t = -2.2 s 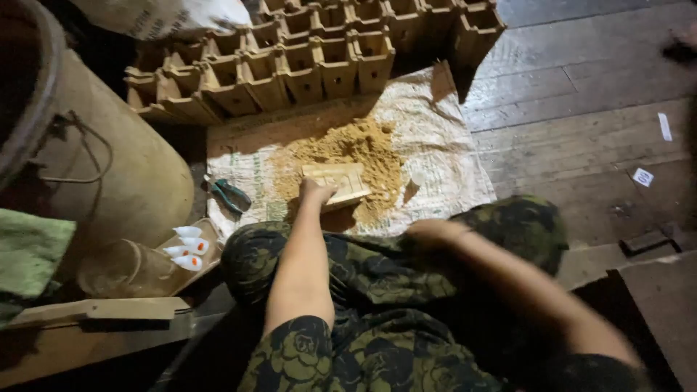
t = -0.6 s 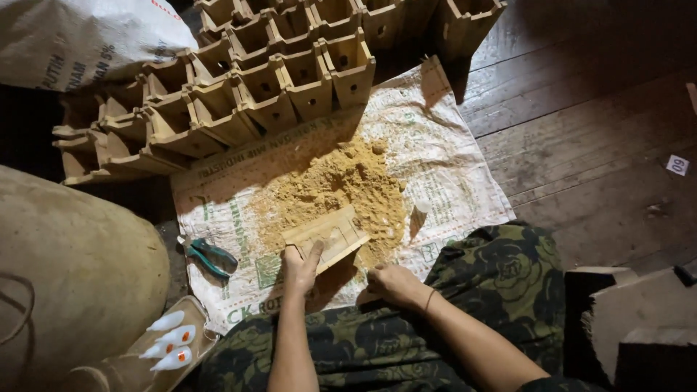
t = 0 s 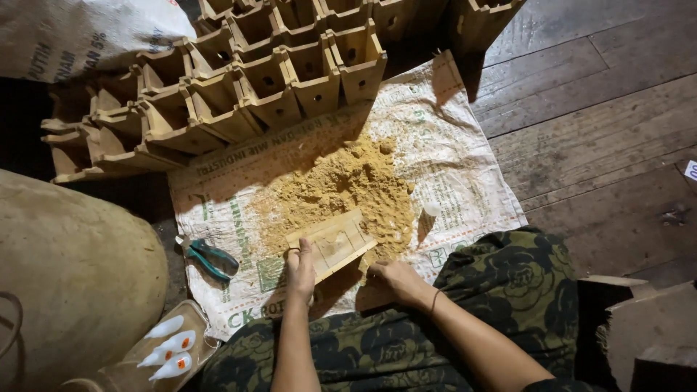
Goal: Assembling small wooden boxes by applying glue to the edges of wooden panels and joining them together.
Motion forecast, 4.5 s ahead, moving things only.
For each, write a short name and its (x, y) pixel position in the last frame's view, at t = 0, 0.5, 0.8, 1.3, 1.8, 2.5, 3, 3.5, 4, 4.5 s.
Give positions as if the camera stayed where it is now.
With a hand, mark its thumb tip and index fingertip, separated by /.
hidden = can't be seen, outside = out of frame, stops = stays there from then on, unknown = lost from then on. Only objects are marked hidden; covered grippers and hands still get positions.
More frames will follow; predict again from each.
left hand: (300, 237)/(307, 254) (296, 236)/(298, 250) (323, 248)/(304, 240) (322, 252)/(300, 240) (333, 271)/(323, 237) (339, 270)/(325, 242) (343, 272)/(325, 246) (337, 264)/(322, 238) (330, 268)/(308, 244) (342, 272)/(328, 248)
right hand: (372, 287)/(371, 278) (369, 287)/(368, 277) (373, 280)/(370, 274) (395, 246)/(385, 238) (333, 237)/(325, 221) (350, 210)/(348, 202) (342, 231)/(339, 217) (354, 205)/(351, 201) (378, 231)/(382, 232) (348, 233)/(343, 231)

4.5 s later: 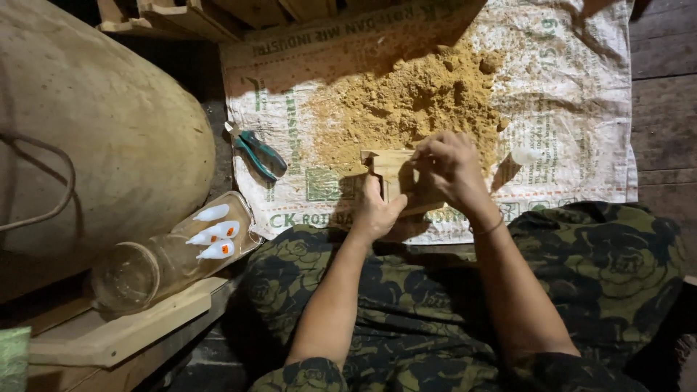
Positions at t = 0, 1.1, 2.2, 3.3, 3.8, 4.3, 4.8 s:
right hand: (422, 166)/(417, 162) (413, 143)/(418, 137) (416, 180)/(416, 154) (458, 175)/(461, 176) (454, 170)/(460, 157) (463, 158)/(469, 144) (458, 155)/(461, 147)

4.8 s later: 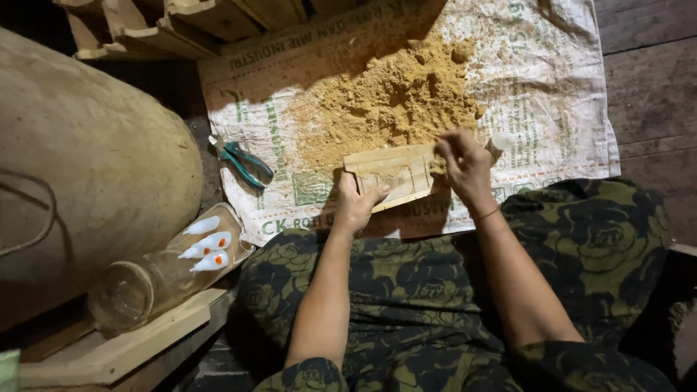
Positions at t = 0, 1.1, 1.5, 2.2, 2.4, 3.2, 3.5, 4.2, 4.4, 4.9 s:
small wooden box: (390, 176) (379, 195) (384, 191) (382, 193) (387, 190) (390, 188) (390, 186) (386, 190) stops
small white glue bottle: (502, 142) (431, 217) (425, 214) (417, 220) (416, 217) (411, 219) (411, 220) (415, 211) (389, 209) (367, 206)
left hand: (385, 191)/(365, 164) (336, 193)/(343, 195) (336, 182)/(336, 180) (338, 186)/(340, 183) (371, 196)/(359, 190) (392, 213)/(373, 197) (397, 211)/(373, 198) (361, 194)/(363, 187) (343, 187)/(349, 188) (327, 198)/(357, 214)
right hand: (437, 144)/(439, 136) (427, 224)/(435, 211) (424, 228)/(429, 213) (424, 235)/(425, 219) (416, 230)/(421, 215) (410, 228)/(412, 213) (414, 229)/(414, 215) (413, 218)/(419, 203) (391, 215)/(391, 200) (373, 207)/(368, 200)

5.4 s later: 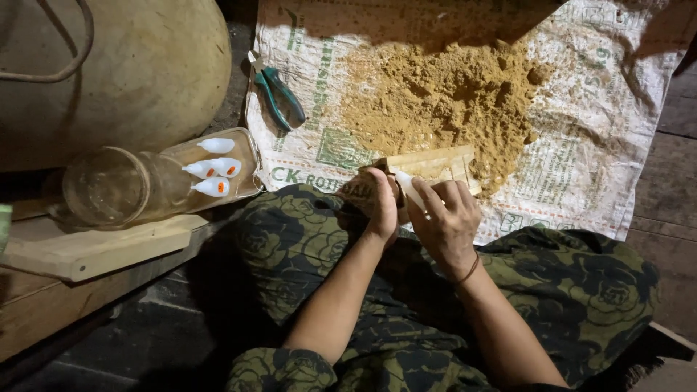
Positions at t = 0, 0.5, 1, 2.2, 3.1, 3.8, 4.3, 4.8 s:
small white glue bottle: (411, 188) (409, 188) (410, 189) (434, 185) (451, 182) (466, 179) (478, 180) (488, 177)
left hand: (370, 170)/(400, 194) (384, 163)/(414, 157) (359, 177)/(393, 182) (391, 160)/(413, 186) (383, 160)/(390, 157) (376, 164)/(388, 160) (373, 167)/(405, 155) (370, 174)/(401, 164)
right hand: (414, 193)/(413, 184) (412, 193)/(412, 186) (413, 193)/(413, 188) (434, 191)/(437, 187) (450, 187)/(454, 181) (465, 185)/(467, 179) (473, 185)/(475, 180) (479, 183)/(483, 178)

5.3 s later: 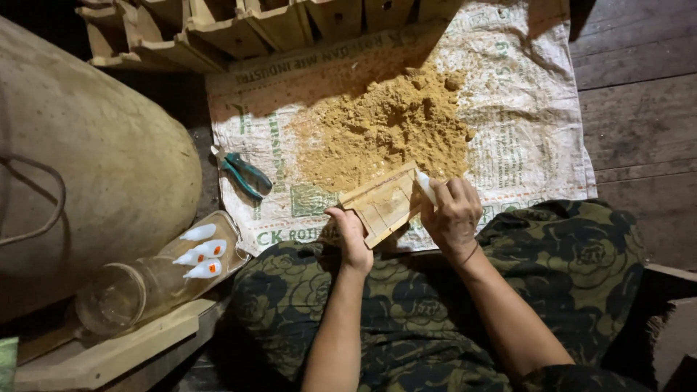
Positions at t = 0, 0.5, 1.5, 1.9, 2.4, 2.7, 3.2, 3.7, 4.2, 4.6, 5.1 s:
small wooden box: (383, 205) (389, 204) (295, 146) (318, 156) (364, 183) (374, 187) (372, 183) (346, 177) (365, 184) (369, 185) (371, 185)
small white glue bottle: (426, 185) (473, 153) (524, 136) stops
left hand: (329, 214)/(361, 191) (345, 203)/(367, 187) (315, 186)/(295, 163) (316, 180)/(296, 163) (322, 172)/(338, 163) (309, 161)/(356, 159) (344, 188)/(344, 189) (326, 185)/(317, 177) (339, 199)/(330, 183) (343, 202)/(337, 189) (349, 207)/(344, 196)
right hand: (430, 188)/(431, 185) (462, 160)/(475, 154) (529, 172)/(558, 142) (502, 148)/(503, 136) (399, 188)/(404, 180) (403, 172)/(406, 184) (419, 157)/(413, 172) (434, 156)/(444, 140) (431, 155)/(433, 152) (416, 168)/(422, 150) (413, 171)/(417, 158)

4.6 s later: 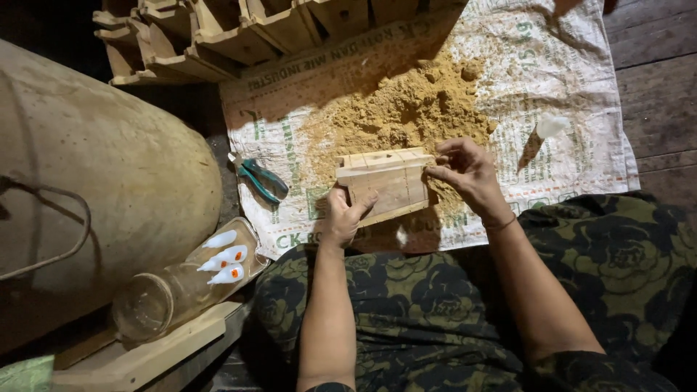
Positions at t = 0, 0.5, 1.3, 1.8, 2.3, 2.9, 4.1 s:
left hand: (357, 204)/(351, 191) (363, 209)/(358, 197) (364, 211)/(359, 202) (371, 211)/(367, 202) (374, 207)/(370, 199) (367, 200)/(361, 192) (389, 195)/(381, 184)
right hand: (430, 168)/(435, 149) (427, 171)/(430, 158) (432, 174)/(436, 162) (425, 179)/(437, 165) (419, 184)/(439, 157) (393, 187)/(395, 166) (388, 176)/(392, 165)

